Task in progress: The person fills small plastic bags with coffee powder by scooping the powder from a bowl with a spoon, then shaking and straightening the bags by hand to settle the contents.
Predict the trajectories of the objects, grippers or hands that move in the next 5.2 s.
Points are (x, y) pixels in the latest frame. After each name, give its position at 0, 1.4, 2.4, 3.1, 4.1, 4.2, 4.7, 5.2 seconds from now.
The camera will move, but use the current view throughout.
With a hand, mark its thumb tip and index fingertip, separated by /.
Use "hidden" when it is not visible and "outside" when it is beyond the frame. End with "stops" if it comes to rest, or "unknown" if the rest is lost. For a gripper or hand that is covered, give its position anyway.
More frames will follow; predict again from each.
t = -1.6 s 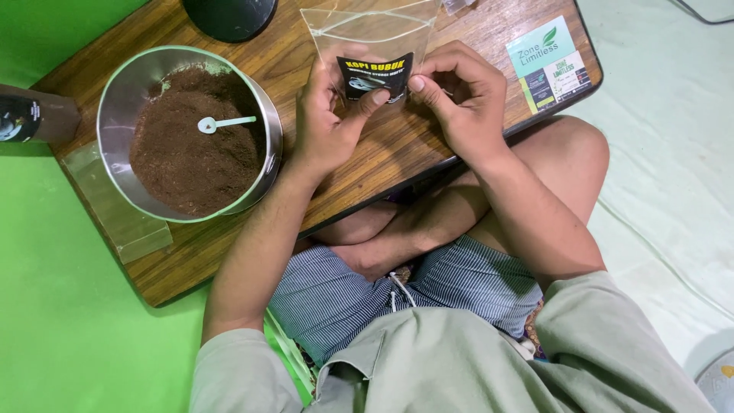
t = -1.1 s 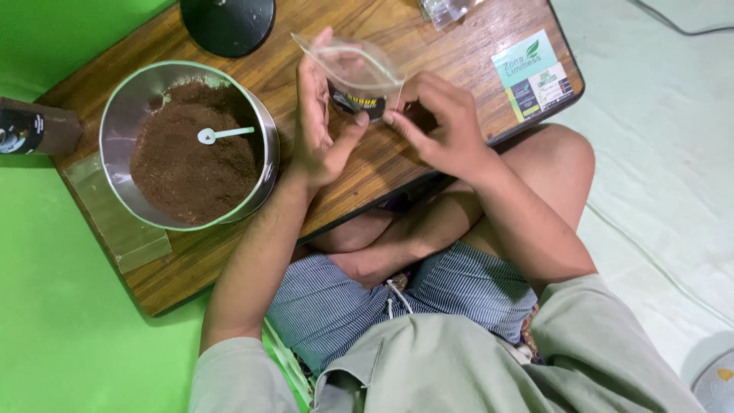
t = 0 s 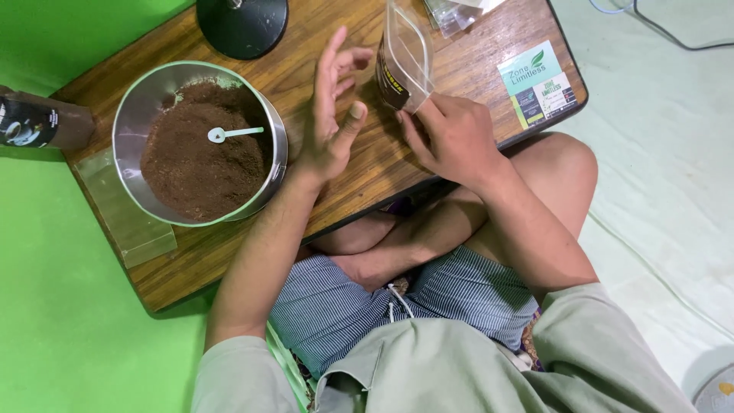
clear zip bag with black coffee label: (403, 64) (428, 63) (454, 65) (404, 59) (383, 73) (389, 71) (387, 70) (391, 76)
left hand: (362, 110)/(339, 32) (343, 89)/(325, 32) (333, 81)/(322, 33) (371, 93)/(343, 43) (353, 100)/(333, 40) (367, 96)/(346, 44) (326, 85)/(308, 32) (319, 89)/(327, 42)
right hand: (409, 111)/(408, 99) (420, 101)/(421, 103) (430, 99)/(426, 99) (405, 104)/(409, 94) (398, 120)/(394, 110) (395, 120)/(400, 107) (394, 109)/(409, 121) (389, 121)/(396, 124)

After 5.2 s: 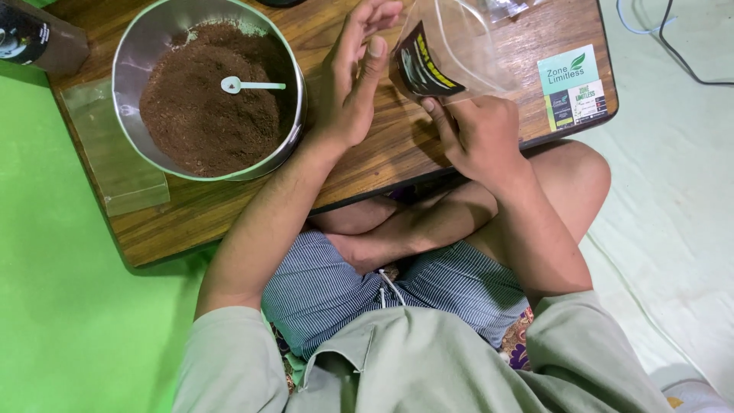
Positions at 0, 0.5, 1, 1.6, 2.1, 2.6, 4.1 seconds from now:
clear zip bag with black coffee label: (445, 55) (460, 61) (434, 52) (388, 47) (375, 60) (374, 72) (84, 193)
left hand: (378, 53)/(391, 2) (374, 45)/outside (371, 53)/(387, 1) (418, 87)/(390, 5) (368, 78)/(397, 6) (368, 96)/(412, 14) (146, 187)/(39, 149)
right hand: (432, 103)/(438, 108) (436, 100)/(443, 111) (429, 100)/(443, 116) (406, 118)/(425, 122) (414, 118)/(426, 113) (424, 112)/(433, 111) (362, 156)/(337, 127)

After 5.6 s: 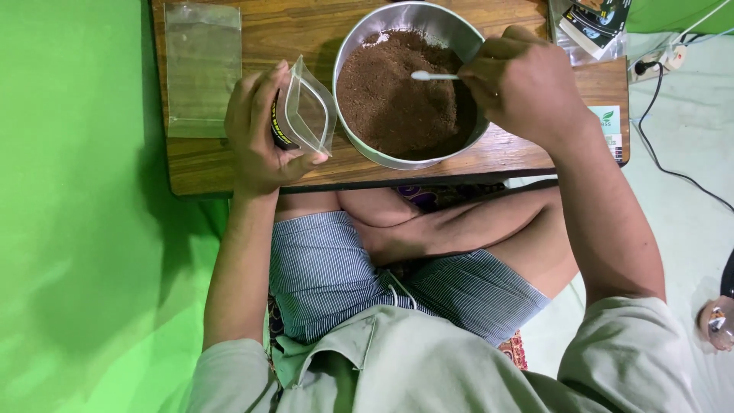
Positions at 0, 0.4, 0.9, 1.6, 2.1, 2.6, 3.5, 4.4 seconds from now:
clear zip bag with black coffee label: (300, 111) (339, 106) (369, 74) (366, 79) (331, 81) (351, 92) (351, 89) (358, 89)
small pale green plastic spoon: (438, 76) (439, 69) (452, 51) (439, 63) (417, 84) (445, 55) (401, 88) (389, 88)
left hand: (328, 152)/(286, 67) (365, 138)/(322, 61) (397, 99)/(358, 26) (389, 104)/(355, 33) (359, 106)/(307, 45) (375, 120)/(332, 60) (374, 115)/(328, 55) (381, 116)/(338, 57)
right hand: (475, 73)/(467, 68) (465, 65)/(454, 62) (479, 55)/(479, 42) (486, 74)/(474, 71) (437, 81)/(427, 69) (476, 53)/(480, 38) (417, 86)/(418, 86) (426, 111)/(418, 105)

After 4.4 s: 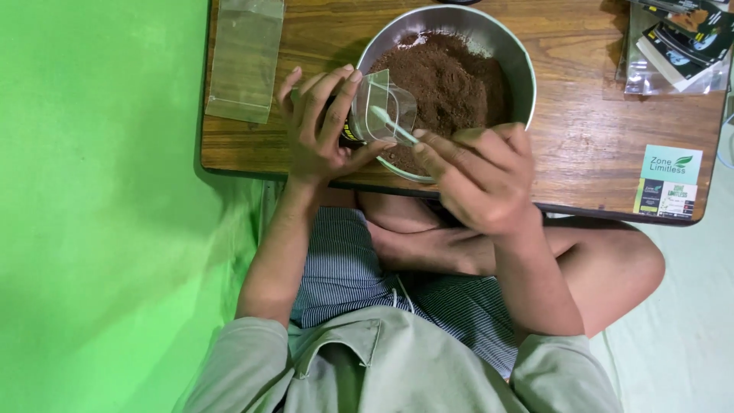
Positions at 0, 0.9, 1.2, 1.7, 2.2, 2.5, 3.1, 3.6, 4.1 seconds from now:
small pale green plastic spoon: (395, 126) (499, 97) (478, 103) (484, 105) (476, 99) (501, 93) (429, 112) (423, 123) (485, 101)
right hand: (430, 156)/(424, 147) (525, 105)/(538, 93) (510, 118)/(525, 108) (516, 121)/(510, 121) (494, 111)/(495, 98) (525, 106)/(537, 93) (478, 137)/(459, 138) (451, 128)/(439, 118) (512, 107)/(520, 93)

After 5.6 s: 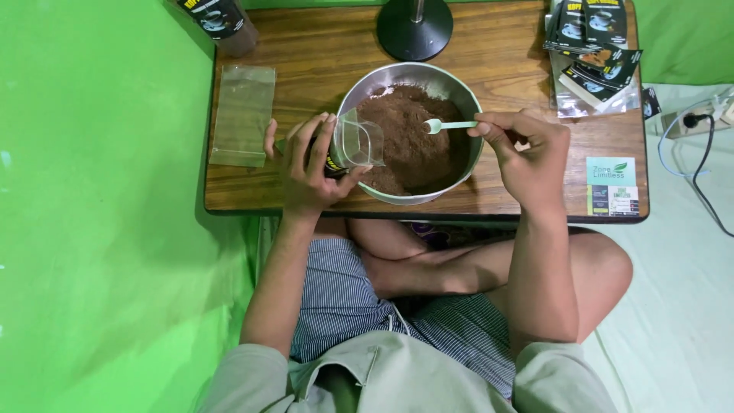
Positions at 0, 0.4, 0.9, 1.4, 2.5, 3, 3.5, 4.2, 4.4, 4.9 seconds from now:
small pale green plastic spoon: (451, 125) (438, 125) (449, 125) (433, 133) (461, 129) (442, 135) (459, 126) (433, 132) (398, 146) (450, 127)
right hand: (478, 122)/(477, 118) (468, 128)/(466, 122) (482, 130)/(466, 135) (455, 139)/(450, 137) (492, 139)/(483, 134) (466, 137)/(461, 137) (487, 131)/(491, 123) (459, 140)/(448, 135) (425, 153)/(415, 144) (473, 135)/(475, 124)

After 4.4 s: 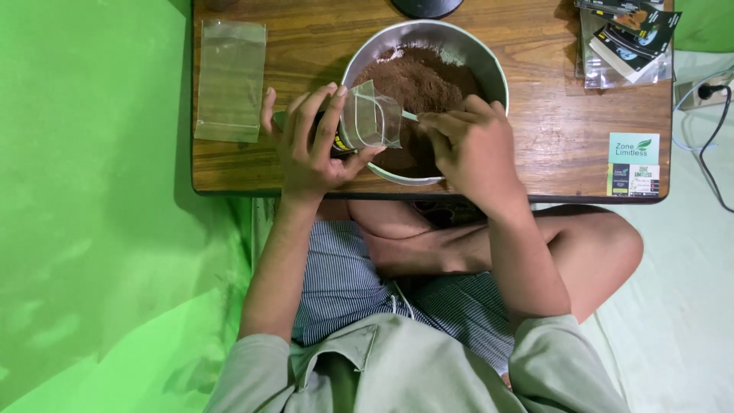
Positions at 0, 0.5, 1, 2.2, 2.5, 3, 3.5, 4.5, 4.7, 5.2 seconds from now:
small pale green plastic spoon: (411, 116) (471, 96) (381, 116) (468, 103) (384, 120) (433, 124) (452, 118) (453, 102) (419, 120) (467, 101)
right hand: (440, 125)/(429, 115) (496, 106)/(500, 94) (431, 136)/(414, 134) (499, 108)/(506, 96) (435, 142)/(412, 136) (467, 134)/(451, 124) (475, 128)/(474, 114) (494, 123)/(477, 114) (455, 127)/(437, 112) (488, 111)/(491, 97)

